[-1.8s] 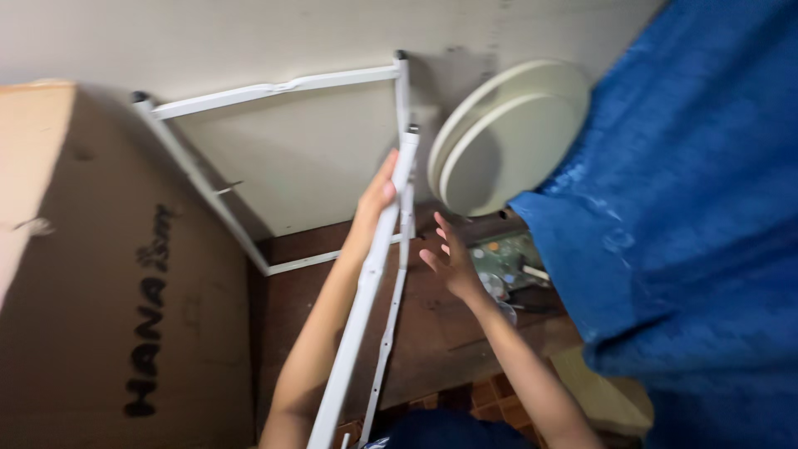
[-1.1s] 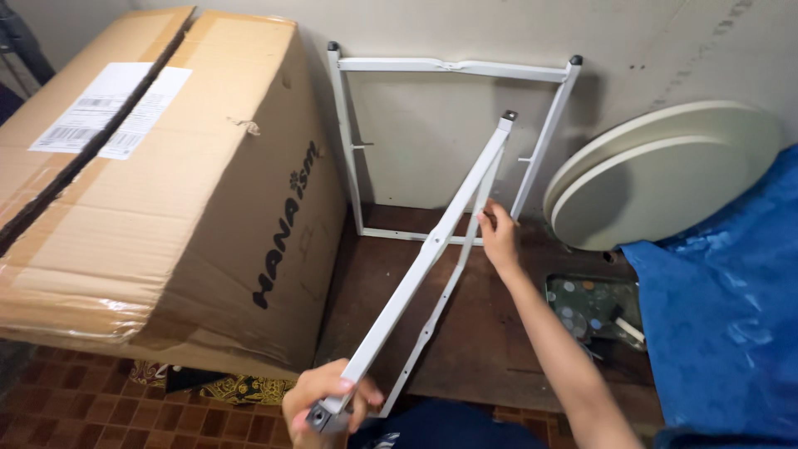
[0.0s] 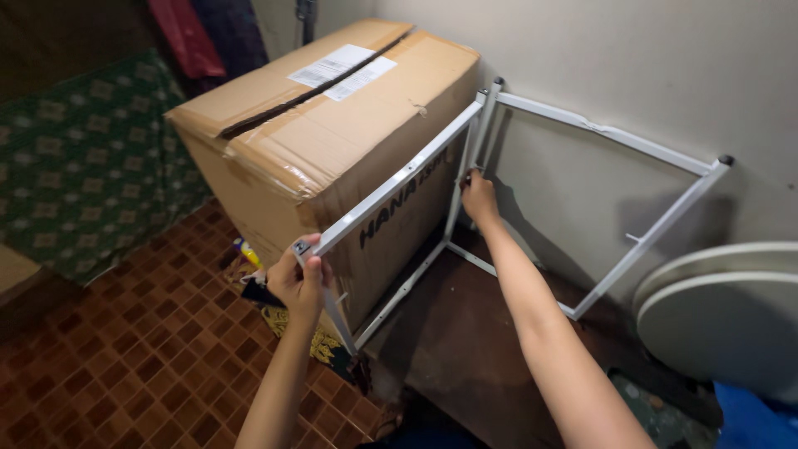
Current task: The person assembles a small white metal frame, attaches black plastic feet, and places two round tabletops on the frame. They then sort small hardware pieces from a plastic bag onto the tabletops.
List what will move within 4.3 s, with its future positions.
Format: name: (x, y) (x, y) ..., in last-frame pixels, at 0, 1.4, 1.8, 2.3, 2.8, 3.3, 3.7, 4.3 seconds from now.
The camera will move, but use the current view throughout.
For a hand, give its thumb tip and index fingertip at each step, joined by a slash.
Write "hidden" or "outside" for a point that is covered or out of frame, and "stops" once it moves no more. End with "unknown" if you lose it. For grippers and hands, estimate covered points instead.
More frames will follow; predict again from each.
white metal frame with black feet: (567, 206) (567, 206) (567, 206) (571, 221) (585, 265) (563, 308) (567, 314) (570, 323)
black plastic screw-in foot: (726, 160) (726, 160) (726, 160) (764, 197) outside outside outside outside
black plastic screw-in foot: (499, 81) (499, 81) (499, 81) (516, 89) (526, 113) (457, 167) (448, 186) (463, 187)
left hand: (313, 255)/(316, 238) (344, 259)/(323, 242) (344, 273)/(320, 262) (343, 282)/(327, 271) (337, 289)/(322, 271) (435, 290)/(402, 257) (464, 212)/(474, 222) (480, 222)/(472, 194)
right hand: (465, 181)/(466, 174) (493, 185)/(495, 173) (692, 218)/(728, 209) (707, 235)/(695, 238) (737, 349)/(720, 335) (767, 385)/(730, 363) (763, 404)/(729, 379) (750, 418)/(723, 395)

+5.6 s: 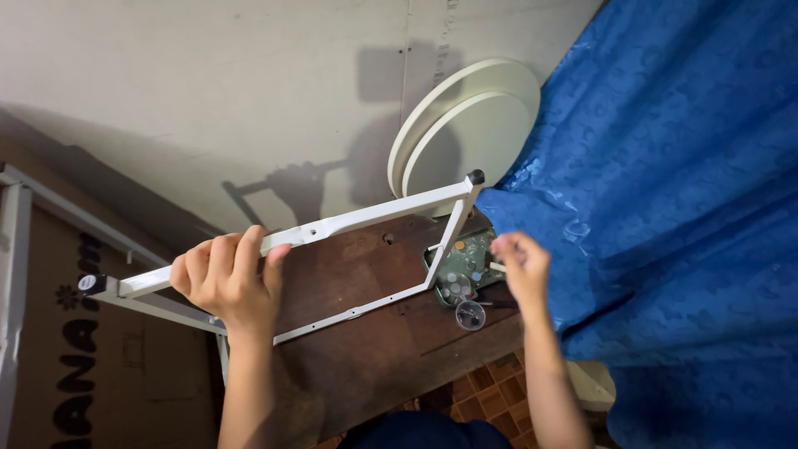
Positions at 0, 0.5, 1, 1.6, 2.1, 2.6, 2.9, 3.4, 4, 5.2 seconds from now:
white metal frame with black feet: (327, 281) (322, 285) (292, 305) (319, 299) (308, 271) (287, 280) (284, 288) (286, 283) (285, 270) (287, 289)
black plastic screw-in foot: (476, 177) hidden hidden hidden hidden hidden (251, 135) hidden hidden (260, 142)
black plastic screw-in foot: (91, 284) (99, 306) (130, 438) hidden hidden hidden hidden hidden hidden hidden
left hand: (288, 239)/(257, 231) (279, 249)/(253, 247) (259, 329)/(224, 295) (144, 269)/(187, 244) (285, 147)/(303, 144) (259, 151)/(274, 156) (263, 161)/(280, 166) (263, 159)/(293, 170) (258, 160)/(289, 168) (268, 166)/(292, 182)
right hand: (501, 238)/(495, 245) (437, 146)/(463, 168) (342, 113)/(355, 111) (276, 111)/(288, 109) (256, 106)/(279, 113) (236, 111)/(274, 133) (229, 104)/(273, 132) (250, 118)/(281, 130) (248, 122)/(271, 136) (269, 151)/(256, 144)

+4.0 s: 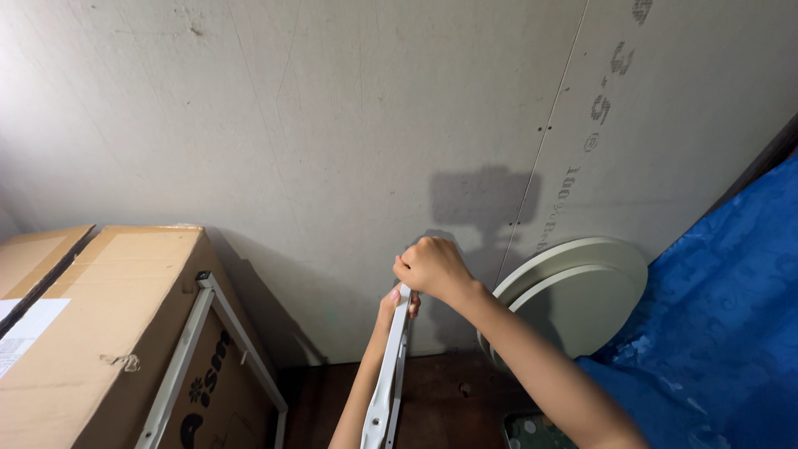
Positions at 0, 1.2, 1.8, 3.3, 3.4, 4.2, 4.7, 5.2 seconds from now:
white metal frame with black feet: (387, 399) (389, 424) (389, 434) (382, 430) (381, 431) (382, 438) stops
left hand: (396, 288)/(416, 299) (409, 299)/(421, 315) (404, 311)/(420, 323) (393, 311)/(413, 321) (392, 310)/(413, 318) (397, 311)/(416, 323) stops
right hand: (402, 259)/(416, 273) (421, 291)/(411, 282) (414, 297)/(412, 289) (418, 293)/(400, 296) (415, 321)/(390, 302) (405, 295)/(424, 288) (412, 315)/(394, 293) (423, 295)/(406, 299)

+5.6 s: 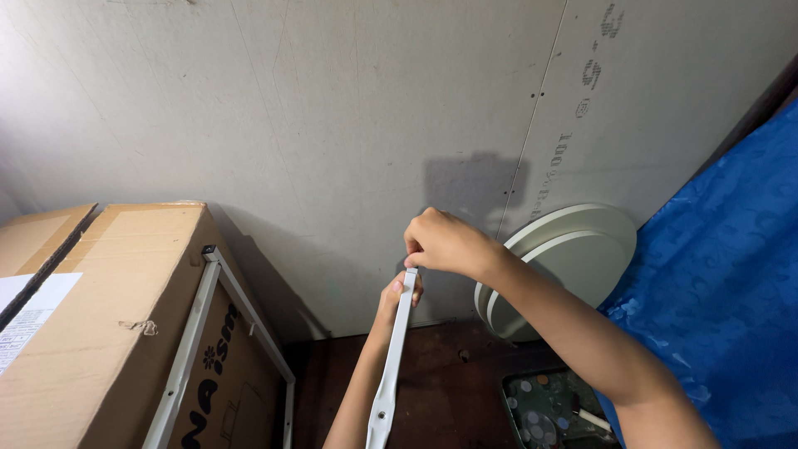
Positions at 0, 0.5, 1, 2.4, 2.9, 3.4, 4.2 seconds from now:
white metal frame with black feet: (385, 399) (382, 400) (382, 400) (386, 404) (387, 405) (384, 402) (405, 389)
black plastic screw-in foot: (412, 263) (409, 264) (411, 259) (413, 262) (411, 253) (409, 243) (344, 258)
left hand: (398, 281)/(417, 292) (392, 280)/(414, 290) (392, 282)/(415, 289) (396, 283)/(417, 293) (397, 282)/(414, 295) (394, 278)/(418, 286) (311, 250)/(348, 221)
right hand: (413, 263)/(418, 255) (400, 263)/(419, 253) (399, 284)/(382, 234) (418, 271)/(404, 265) (398, 265)/(414, 243) (409, 253)/(402, 245) (433, 189)/(411, 180)

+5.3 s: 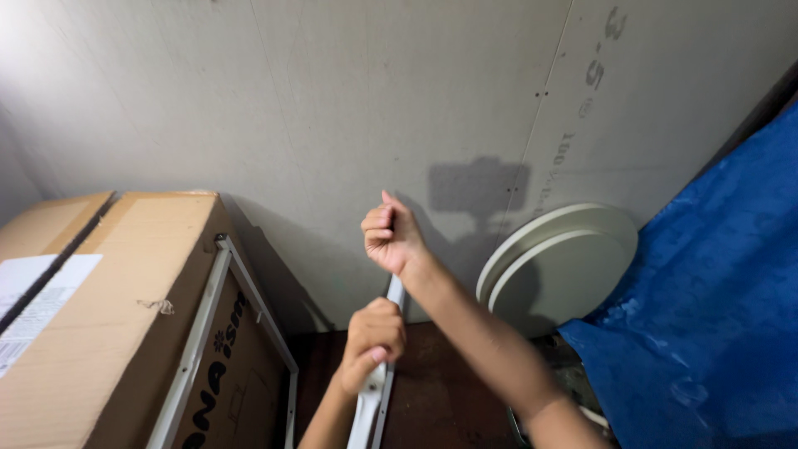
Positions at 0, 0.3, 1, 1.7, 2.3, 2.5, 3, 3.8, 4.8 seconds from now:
white metal frame with black feet: (377, 380) (363, 387) (356, 406) (360, 420) (362, 421) (364, 404) (402, 363) (418, 376) (424, 386)
black plastic screw-in foot: hidden hidden hidden (557, 445) (576, 441) (584, 439) hidden hidden hidden
black plastic screw-in foot: hidden hidden hidden hidden hidden hidden hidden outside (571, 266)
left hand: (384, 352)/(384, 356) (371, 362)/(371, 349) (371, 356)/(373, 343) (391, 351)/(383, 348) (393, 335)/(384, 347) (387, 310)/(379, 325) (413, 305)/(419, 294) (410, 301)/(402, 299) (383, 430)/(424, 362)
right hand: (383, 188)/(394, 210) (428, 206)/(459, 237) (529, 393)/(553, 421) outside/(555, 442) (565, 446)/(569, 438) (583, 444)/(588, 435) (561, 434)/(559, 423) outside (586, 281)/(556, 267)

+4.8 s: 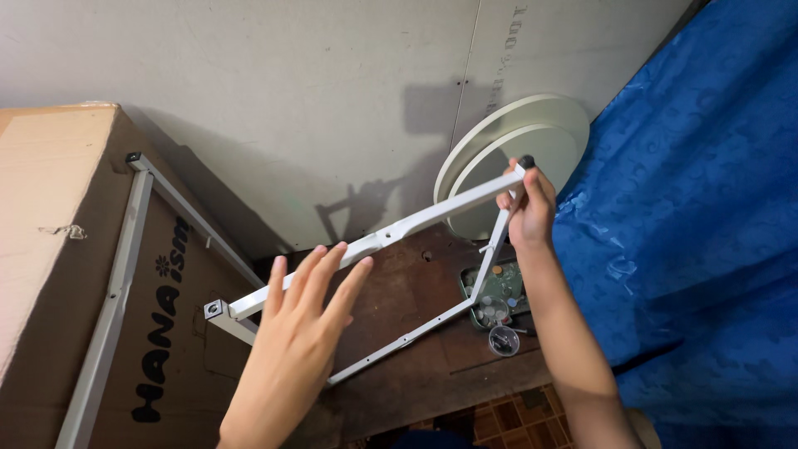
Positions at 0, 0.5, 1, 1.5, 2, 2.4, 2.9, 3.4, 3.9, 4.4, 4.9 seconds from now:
white metal frame with black feet: (393, 289) (396, 295) (368, 314) (359, 298) (365, 289) (360, 286) (351, 281) (354, 283) (354, 283) (357, 290) (359, 288)
black plastic screw-in foot: (526, 162) (497, 140) (406, 162) (379, 160) hidden hidden hidden hidden hidden (368, 150) (374, 154)
left hand: (329, 317)/(363, 253) (200, 432)/(235, 356) (384, 172)/(386, 150) (380, 182)/(368, 143) (393, 183)/(403, 179) (382, 181)/(392, 181) (374, 180)/(384, 179) (375, 177)/(388, 173) (376, 175)/(388, 173) (377, 177)/(386, 178) (379, 177)/(390, 170)
right hand: (539, 175)/(513, 165) (511, 148)/(483, 148) (420, 164)/(396, 167) (389, 154)/(389, 161) (382, 140)/(405, 156) (384, 148)/(394, 160) (363, 145)/(382, 158) (366, 155)/(382, 148) (373, 158)/(381, 143) (362, 162)/(356, 149) (377, 176)/(363, 161)

